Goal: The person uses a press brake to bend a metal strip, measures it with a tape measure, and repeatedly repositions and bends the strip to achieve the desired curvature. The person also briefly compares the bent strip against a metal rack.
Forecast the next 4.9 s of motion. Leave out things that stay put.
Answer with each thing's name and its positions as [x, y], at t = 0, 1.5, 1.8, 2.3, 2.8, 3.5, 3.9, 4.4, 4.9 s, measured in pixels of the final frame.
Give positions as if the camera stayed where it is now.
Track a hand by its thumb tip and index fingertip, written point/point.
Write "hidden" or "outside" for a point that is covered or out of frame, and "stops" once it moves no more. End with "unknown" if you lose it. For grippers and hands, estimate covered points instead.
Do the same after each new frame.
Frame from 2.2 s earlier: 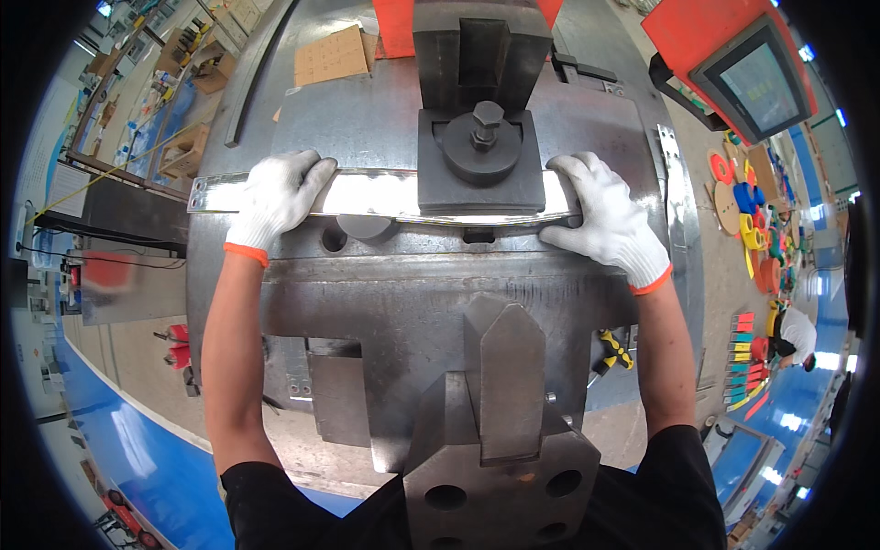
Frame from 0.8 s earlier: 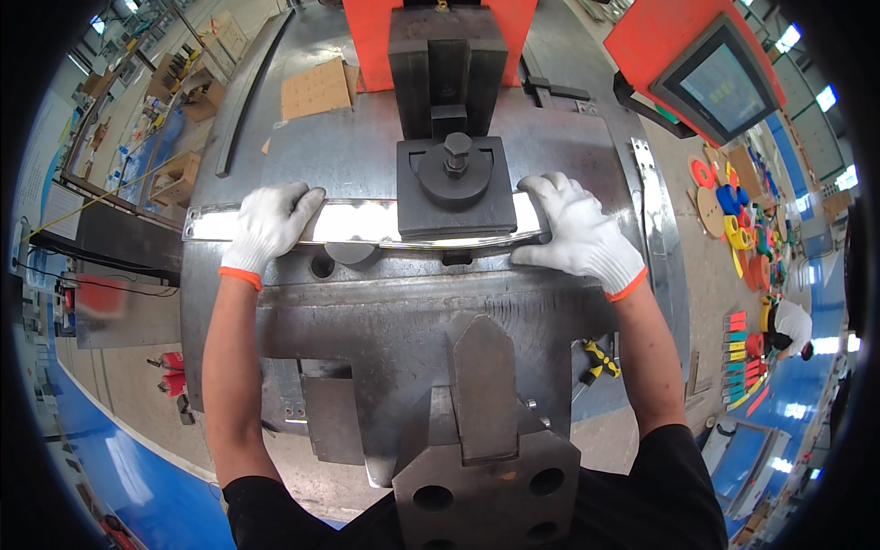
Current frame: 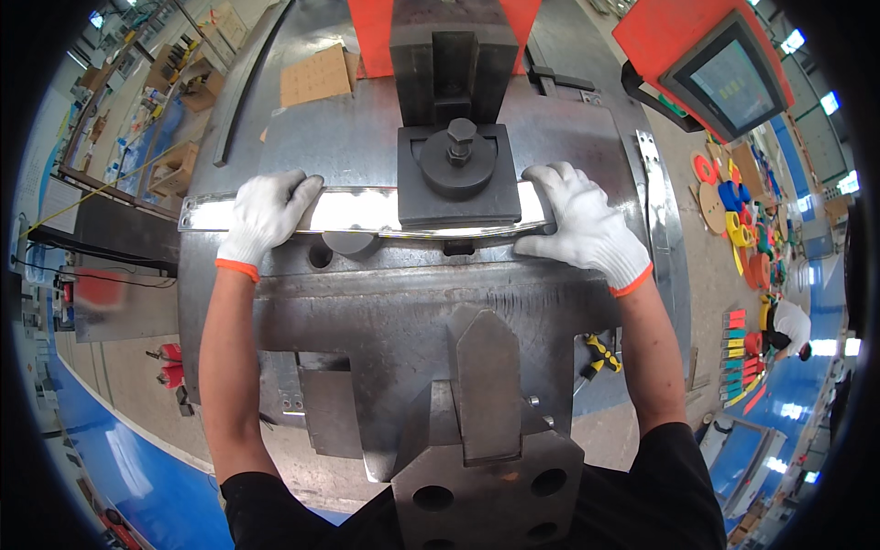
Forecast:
shiny metal strip with end holes: [366, 210] [363, 211] [368, 211] [359, 203] [344, 197] [357, 198] [344, 200] [333, 184] [277, 192]
left hand: [316, 180]/[300, 193] [319, 177]/[303, 188] [344, 190]/[325, 168] [425, 225]/[380, 185] [430, 207]/[383, 180] [295, 206]/[314, 174] [280, 206]/[296, 179] [271, 176]/[287, 155] [222, 185]/[233, 162]

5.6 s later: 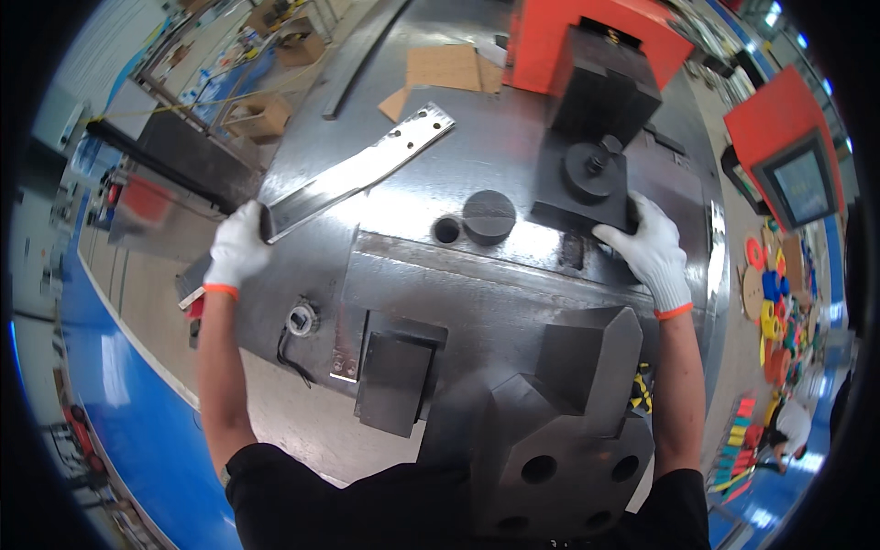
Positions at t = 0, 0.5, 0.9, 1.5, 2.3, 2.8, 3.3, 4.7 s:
shiny metal strip with end holes: [291, 209] [137, 233] [174, 170] [300, 195] [294, 216] [268, 251] [282, 235] [282, 235]
left hand: [263, 233]/[260, 214] [189, 239]/[175, 219] [75, 188]/[75, 151] [218, 193]/[228, 180] [224, 255]/[233, 227] [238, 284]/[244, 259] [283, 193]/[304, 183] [544, 138]/[535, 154]
right hand: [598, 229]/[629, 193] [633, 199]/[649, 173] [625, 168]/[627, 133] [616, 198]/[621, 198] [597, 227]/[634, 173] [602, 228]/[634, 175] [606, 223]/[627, 180] [622, 180]/[620, 184]

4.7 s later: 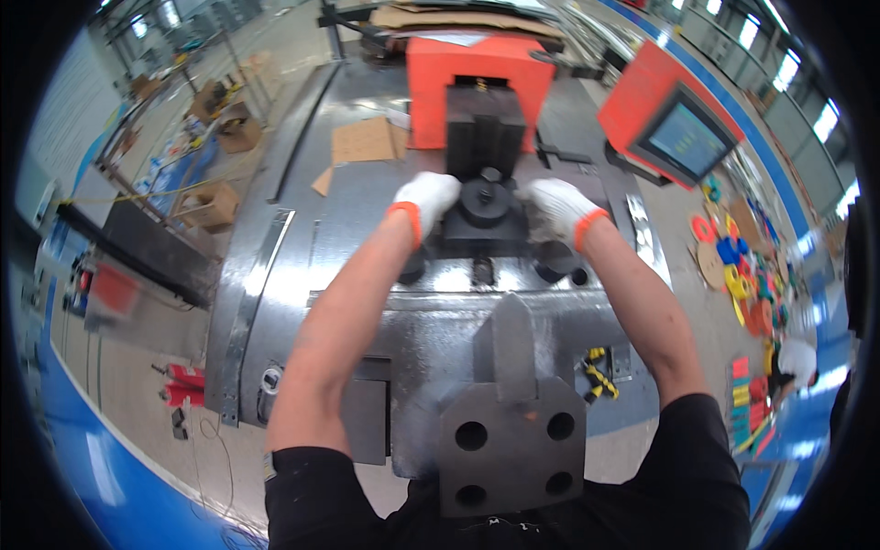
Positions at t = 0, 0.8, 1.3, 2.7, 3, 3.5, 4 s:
shiny metal strip with end holes: [249, 302] [249, 302] [249, 302] [249, 302] [249, 302] [249, 302] [246, 325]
left hand: [453, 185]/[449, 201] [445, 195]/[434, 198] [455, 203]/[442, 199] [478, 193]/[461, 201] [463, 191]/[450, 200] [446, 191]/[426, 191] [241, 418]/[217, 378]
right hand: [524, 203]/[524, 207] [518, 210]/[513, 203] [510, 185]/[511, 198] [520, 179]/[511, 192] [518, 186]/[512, 197] [529, 190]/[526, 181] [540, 168]/[547, 183]

